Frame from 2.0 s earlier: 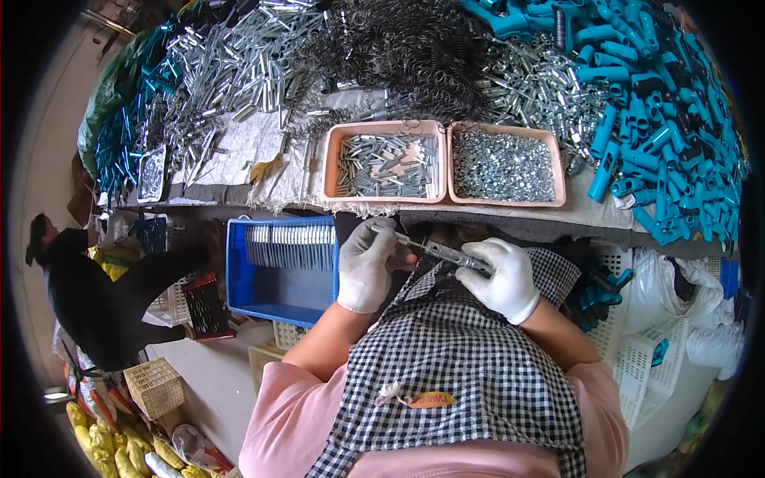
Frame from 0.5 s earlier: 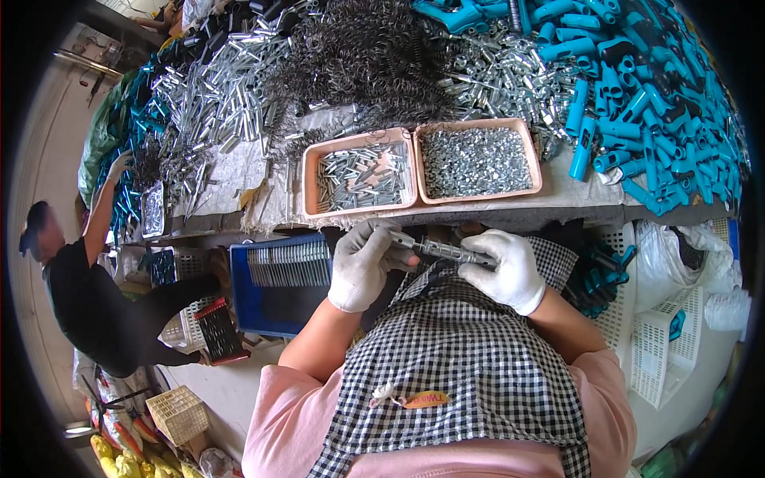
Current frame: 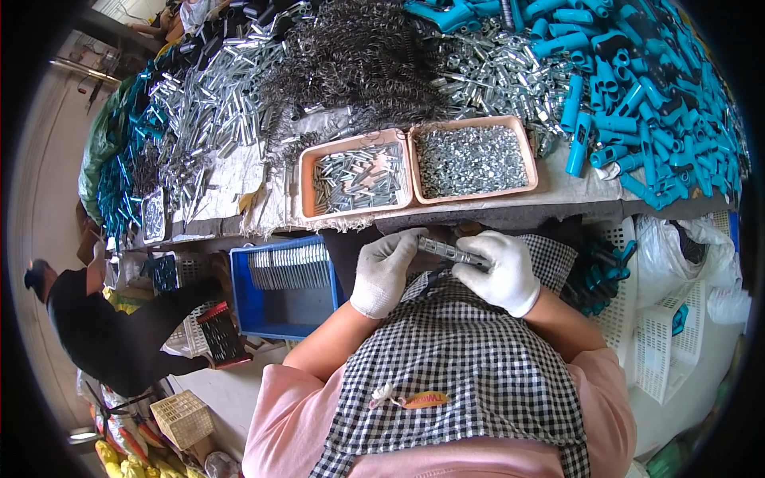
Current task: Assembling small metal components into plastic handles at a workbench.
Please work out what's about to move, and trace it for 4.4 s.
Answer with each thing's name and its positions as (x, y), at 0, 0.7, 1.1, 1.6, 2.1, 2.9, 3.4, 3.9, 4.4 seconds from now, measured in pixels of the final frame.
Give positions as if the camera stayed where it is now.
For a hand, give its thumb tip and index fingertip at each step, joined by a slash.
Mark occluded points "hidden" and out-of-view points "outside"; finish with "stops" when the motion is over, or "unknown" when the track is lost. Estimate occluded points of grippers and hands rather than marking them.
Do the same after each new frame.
long metal inner mechanism: (449, 251) (552, 232) (575, 228) (534, 235) hidden hidden hidden hidden hidden
teal and black tubular handle sleeve: (578, 143) (578, 143) (566, 104) (473, 190) (439, 278) (437, 229) (438, 251) (457, 268) (450, 270)
left hand: (407, 235)/(426, 232) (537, 184)/(537, 158) (581, 139)/(568, 99) (457, 200)/(457, 167) (417, 293)/(424, 263) (350, 171)/(351, 146) (411, 257)/(408, 247) (437, 279)/(428, 266) (437, 293)/(436, 247)
right hand: (459, 269)/(465, 245) (548, 251)/(559, 231) (567, 250)/(575, 233) (536, 254)/(544, 234) (451, 309)/(456, 265) (444, 255)/(450, 232) (432, 272)/(437, 251) (447, 286)/(451, 259) (471, 287)/(456, 244)

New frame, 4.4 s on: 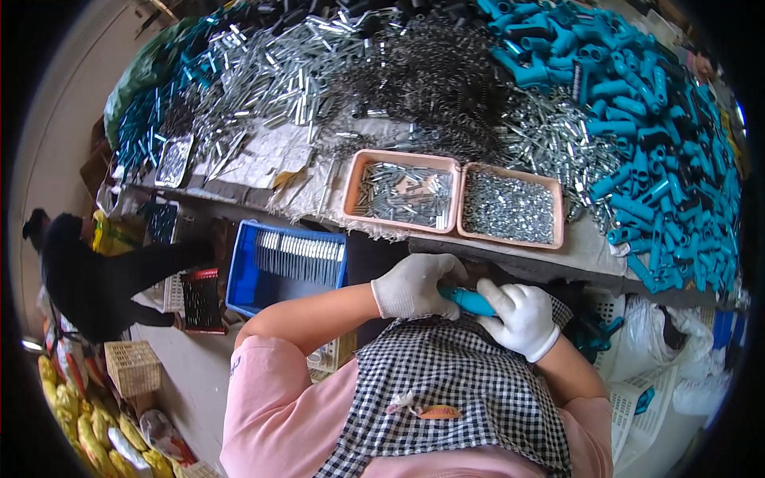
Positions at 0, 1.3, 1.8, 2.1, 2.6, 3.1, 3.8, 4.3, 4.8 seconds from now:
teal and black tubular handle sleeve: (469, 301) (509, 268) (519, 279) (512, 302) (540, 267) (538, 257) (507, 284) (480, 295) (463, 237)
left hand: (454, 318)/(461, 277) (485, 219)/(477, 212) (491, 280)/(497, 267) (473, 301)/(496, 282) (509, 238)/(504, 214) (505, 214)/(503, 207) (490, 286)/(507, 266) (454, 301)/(457, 280) (440, 245)/(439, 210)
right hand: (482, 321)/(483, 279) (514, 298)/(525, 271) (512, 300)/(524, 273) (510, 323)/(511, 287) (532, 299)/(547, 253) (551, 280)/(531, 256) (511, 308)/(499, 270) (483, 320)/(478, 277) (477, 268)/(462, 228)

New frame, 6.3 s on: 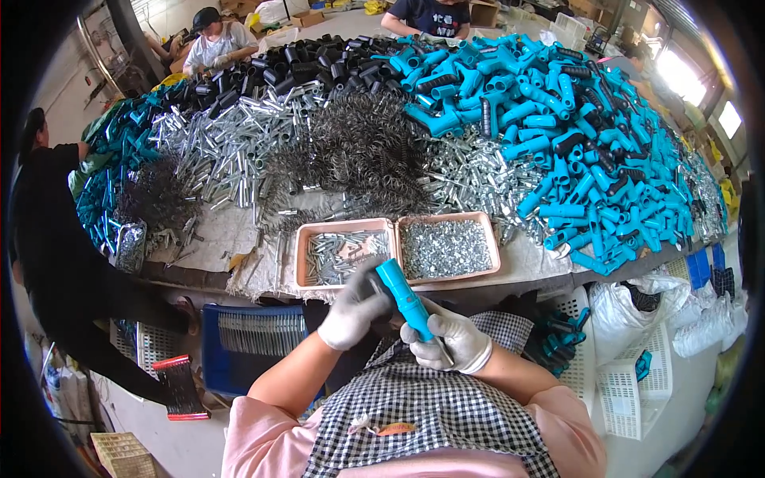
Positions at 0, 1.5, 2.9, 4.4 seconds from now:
teal and black tubular handle sleeve: (405, 299) (380, 284) (393, 300) (386, 297)
left hand: (386, 299)/(379, 258) (402, 302)/(394, 301) (409, 322)/(400, 317) (394, 309)/(371, 295)
right hand: (439, 316)/(400, 302) (460, 180)/(452, 175) (476, 176)/(483, 185) (491, 238)/(469, 222)

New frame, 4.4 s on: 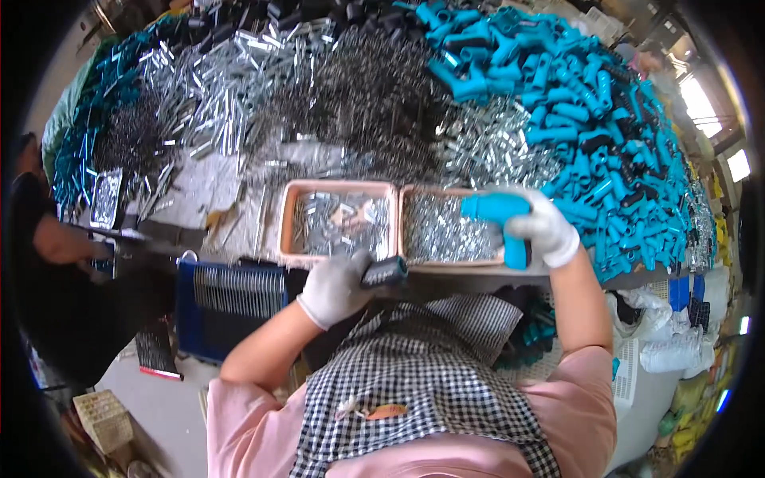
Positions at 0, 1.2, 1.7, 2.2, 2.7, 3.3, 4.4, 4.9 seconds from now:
long metal inner mechanism: hidden hidden hidden hidden hidden (349, 171) (425, 302) (417, 314)
teal and black tubular handle sleeve: (380, 274) (395, 308) (371, 304) (372, 290) (381, 321) (364, 240) (396, 308) hidden
teal pistol-grip handle: (502, 217) (466, 330) (450, 327) (442, 283) (435, 326) (388, 322) hidden (298, 323)
left hand: (387, 288)/(364, 269) (373, 291)/(369, 281) (365, 293)/(359, 287) (364, 285)/(362, 278) (377, 347)/(387, 325) (346, 201)/(369, 192) (414, 318)/(415, 315) (407, 331)/(397, 309)
right hand: (510, 231)/(486, 207) (465, 352)/(474, 295) (460, 361)/(442, 325) (473, 309)/(452, 262) (433, 353)/(421, 298) (396, 344)/(382, 283) (462, 305)/(453, 301) (444, 320)/(444, 297)

